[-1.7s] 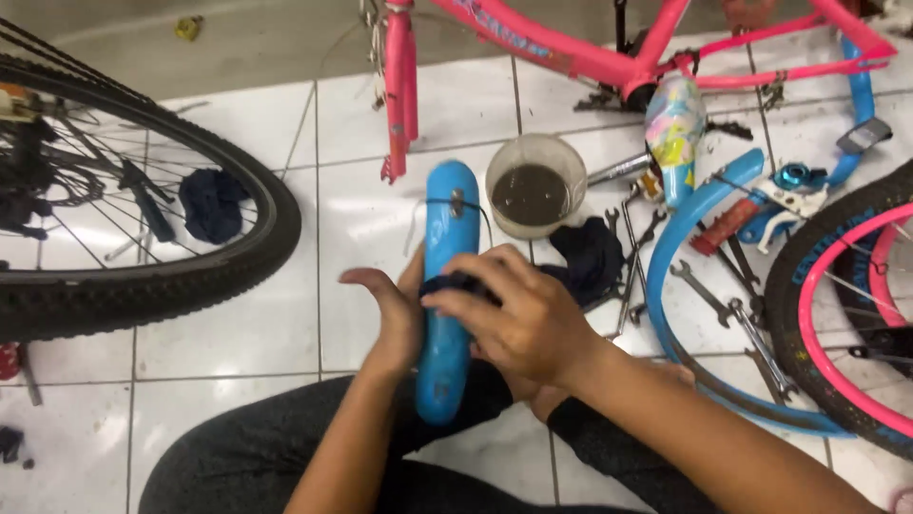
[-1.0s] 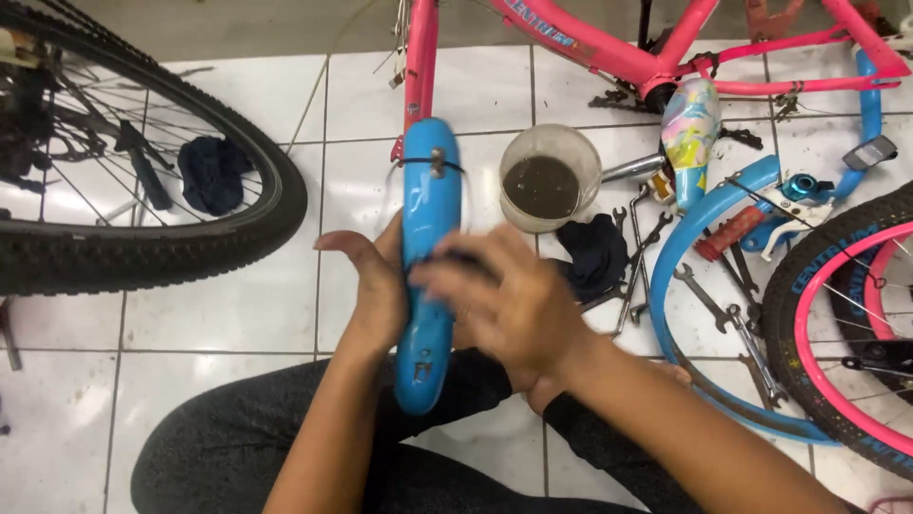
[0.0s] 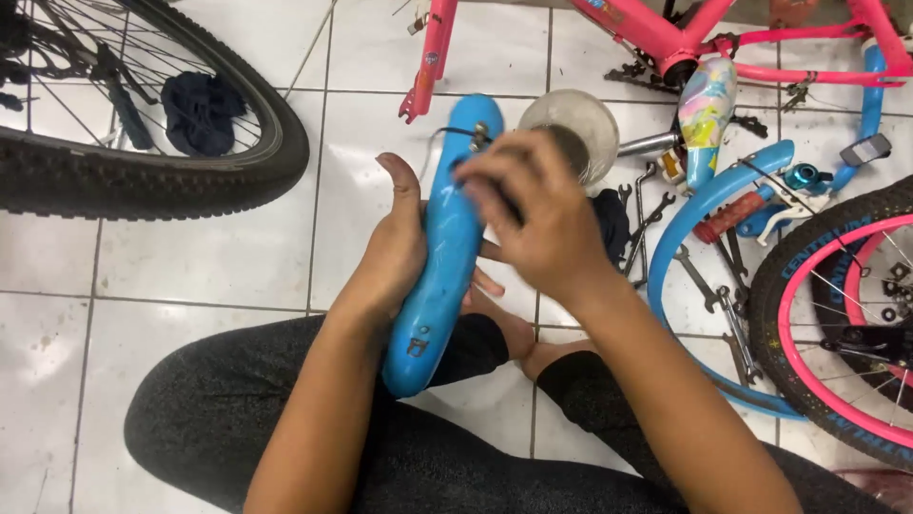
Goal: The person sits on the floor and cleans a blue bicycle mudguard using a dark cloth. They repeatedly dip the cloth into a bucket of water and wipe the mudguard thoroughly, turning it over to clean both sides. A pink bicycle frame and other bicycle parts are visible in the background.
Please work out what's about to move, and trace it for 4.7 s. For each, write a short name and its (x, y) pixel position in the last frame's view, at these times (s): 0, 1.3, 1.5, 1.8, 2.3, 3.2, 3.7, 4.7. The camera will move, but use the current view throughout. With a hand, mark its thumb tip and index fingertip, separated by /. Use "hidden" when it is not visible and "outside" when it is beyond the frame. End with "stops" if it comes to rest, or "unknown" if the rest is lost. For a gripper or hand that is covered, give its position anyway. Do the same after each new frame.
short blue mudguard: (452, 243) (465, 284) (459, 265) (447, 259) (438, 231) (425, 209) (425, 208) (417, 196)
small wet black cloth: (485, 186) (483, 234) (482, 211) (461, 232) (463, 288) (489, 257) (519, 315) (507, 320)
left hand: (381, 150)/(471, 231) (392, 206)/(503, 276) (376, 205)/(495, 251) (357, 192)/(466, 236) (391, 176)/(448, 171) (355, 179)/(392, 144) (343, 184)/(394, 141) (360, 156)/(415, 126)
right hand: (471, 190)/(463, 179) (459, 237)/(453, 233) (472, 208)/(470, 176) (441, 237)/(434, 210) (443, 310)/(416, 286) (482, 266)/(452, 253) (516, 330)/(493, 314) (502, 324)/(494, 305)

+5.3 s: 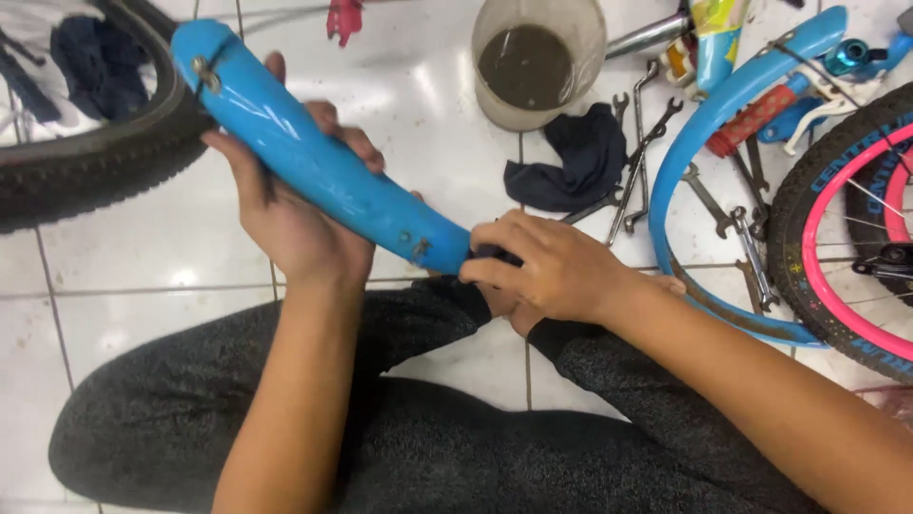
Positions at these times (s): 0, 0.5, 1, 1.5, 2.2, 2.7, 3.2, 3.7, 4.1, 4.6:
short blue mudguard: (321, 168) (463, 237) (505, 258) (405, 174) (416, 185) (431, 182) (490, 241) (459, 247) (453, 233) (440, 237)
small wet black cloth: (494, 257) (545, 208) (545, 151) (606, 136) (511, 85) stops
dark navy cloth: (575, 161) (575, 161) (575, 161) (575, 161) (528, 169) (518, 194) (465, 164) (427, 187) (415, 184) (402, 199)
left hand: (208, 143)/(275, 54) (415, 230)/(502, 226) (474, 241)/(536, 234) (352, 150)/(426, 119) (370, 144)/(430, 135) (394, 141)/(445, 137) (420, 213)/(519, 280) (384, 220)/(497, 264) (357, 215)/(491, 260) (310, 228)/(383, 194)
right hand: (496, 277)/(469, 270) (490, 216)/(497, 174) (529, 144)/(517, 132) (639, 113)/(597, 94) (539, 139)/(527, 133) (543, 214)/(540, 170) (481, 150)/(457, 137) (438, 210)/(424, 197) (480, 189)/(431, 167) (446, 276)/(396, 211)

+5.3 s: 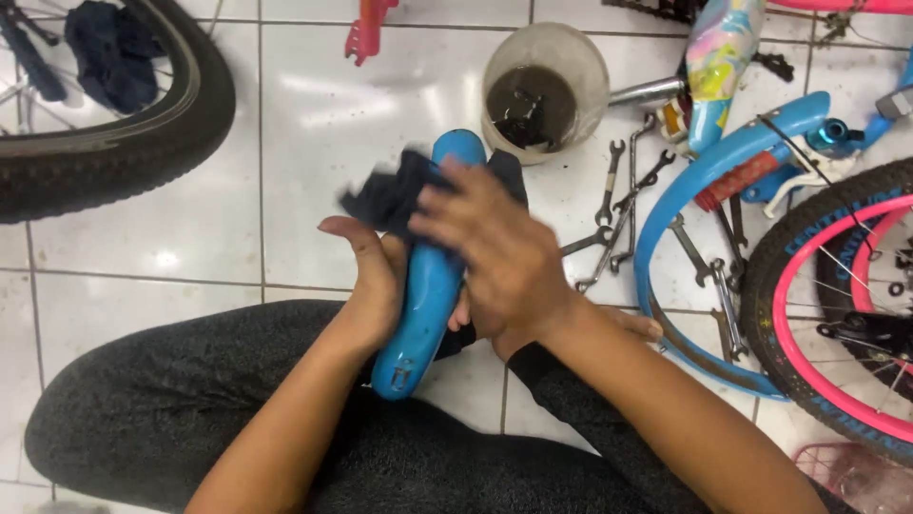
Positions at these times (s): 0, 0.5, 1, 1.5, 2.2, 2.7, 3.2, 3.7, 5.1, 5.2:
short blue mudguard: (434, 271) (407, 237) (408, 273) (391, 279) (412, 304) (372, 250) (372, 251) (368, 263) (363, 231) (362, 233)
dark navy cloth: (421, 197) (386, 254) (388, 210) (396, 227) (391, 239) (435, 312) (411, 305) (404, 253) (404, 236) (405, 243)
left hand: (329, 226)/(420, 293) (261, 239)/(401, 200) (274, 239)/(395, 220) (301, 185)/(395, 180) (311, 179)/(419, 201) (288, 184)/(402, 201) (293, 188)/(399, 182) (281, 175)/(362, 159) (238, 167)/(334, 149) (267, 178)/(360, 168)
right hand: (442, 295)/(420, 224) (403, 305)/(381, 289) (413, 241)/(382, 236) (435, 216)/(414, 194) (437, 260)/(365, 226) (469, 317)/(402, 320) (387, 375)/(358, 356) (372, 323)/(366, 252) (383, 298)/(375, 213) (376, 294)/(374, 207)

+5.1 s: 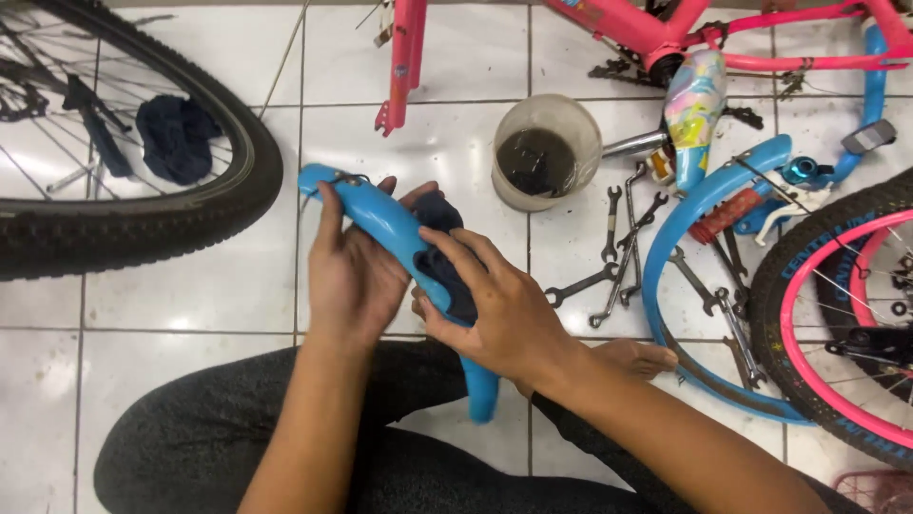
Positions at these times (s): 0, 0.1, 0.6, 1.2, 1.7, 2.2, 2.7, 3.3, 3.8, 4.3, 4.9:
short blue mudguard: (409, 250) (413, 249) (424, 255) (445, 283) (440, 286) (442, 281) (427, 268) (429, 254) (431, 263) (427, 251) (432, 239)
dark navy cloth: (445, 254) (447, 259) (433, 248) (440, 254) (456, 262) (443, 257) (429, 247) (428, 270) (425, 253) (438, 240) (424, 250)
left hand: (315, 190)/(389, 181) (339, 199)/(410, 197) (366, 188)/(427, 193) (378, 210)/(474, 214) (391, 210)/(459, 215) (388, 201)/(465, 197) (386, 198)/(463, 188) (390, 197)/(461, 188) (382, 198)/(465, 187) (383, 194)/(475, 185) (378, 196)/(467, 200)
right hand: (425, 307)/(426, 231) (422, 302)/(426, 226) (434, 301)/(420, 253) (454, 304)/(427, 255) (461, 328)/(443, 275) (459, 304)/(431, 257) (443, 295)/(418, 247) (429, 333)/(421, 277) (435, 304)/(418, 251) (438, 286)/(429, 230) (436, 295)/(420, 250)

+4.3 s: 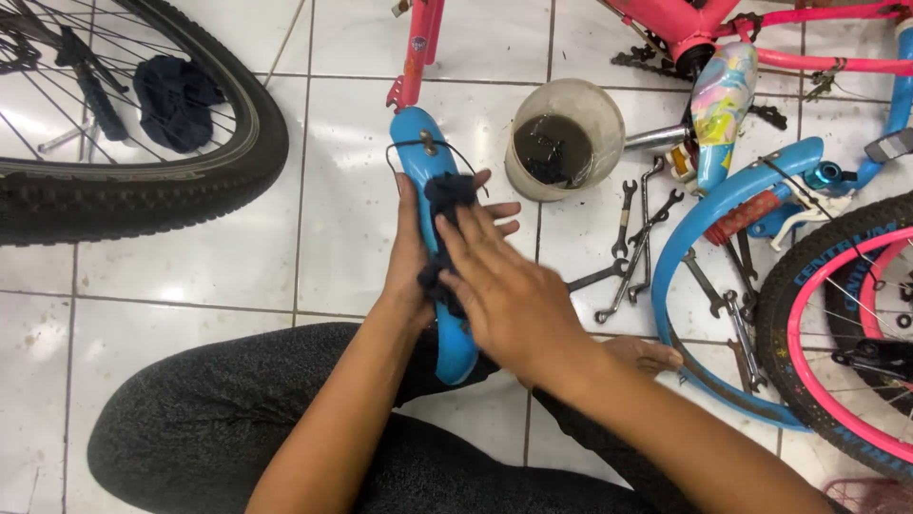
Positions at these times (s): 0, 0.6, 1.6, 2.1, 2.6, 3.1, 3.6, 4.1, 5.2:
short blue mudguard: (438, 240) (443, 227) (450, 231) (442, 192) (436, 200) (431, 217) (453, 221) (445, 224) (452, 214)
dark navy cloth: (451, 228) (436, 239) (502, 229) (515, 289) (531, 290) (534, 288) (540, 302) (604, 276) (464, 222)
left hand: (394, 178)/(490, 172) (388, 181)/(481, 187) (367, 156)/(451, 152) (335, 143)/(414, 122) (316, 175)/(388, 128) (308, 198)/(386, 148) (343, 210)/(415, 179) (334, 209)/(407, 161) (348, 224)/(491, 189)
right hand: (450, 277)/(442, 218) (448, 286)/(431, 239) (505, 256)/(491, 214) (518, 335)/(502, 292) (510, 310)/(538, 269) (516, 306)/(542, 268) (494, 333)/(476, 301) (603, 298)/(608, 271) (497, 270)/(460, 227)

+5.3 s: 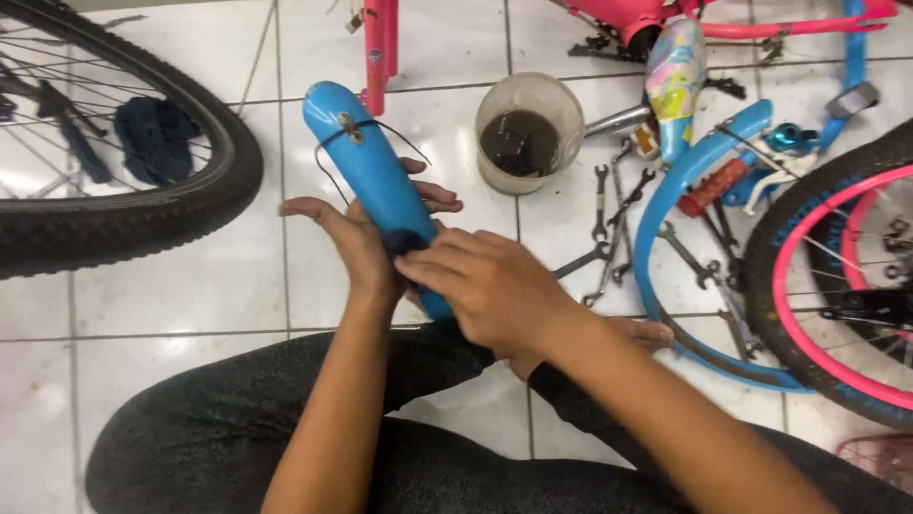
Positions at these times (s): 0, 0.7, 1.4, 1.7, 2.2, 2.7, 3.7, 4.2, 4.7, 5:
short blue mudguard: (385, 197) (407, 196) (664, 216) (664, 131) (686, 66) (642, 106) (651, 144) (671, 162) (651, 175) (627, 183)
long blue mudguard: (643, 246) (643, 246) (643, 246) (643, 246) (643, 246) (634, 208) (672, 214) (766, 248) (735, 235) (749, 247)
dark navy cloth: (405, 248) (436, 236) (657, 238) (645, 245) (654, 238) (654, 248) (681, 247) (805, 270) (751, 277) (771, 282)
left hand: (287, 215)/(420, 166) (340, 182)/(441, 161) (752, 283)/(694, 240) (706, 188)/(668, 132) (697, 89)/outside (672, 103)/(647, 53) (671, 162)/(652, 99) (720, 171)/(692, 110) (694, 159)/(681, 131) (651, 189)/(665, 164)
right hand: (451, 289)/(400, 261) (453, 264)/(433, 234) (624, 243)/(674, 143) (635, 213)/(613, 204) (655, 207)/(637, 184) (666, 197)/(667, 184) (687, 188)/(675, 193) (817, 202)/(802, 200) (761, 224)/(745, 217) (800, 225)/(779, 217)

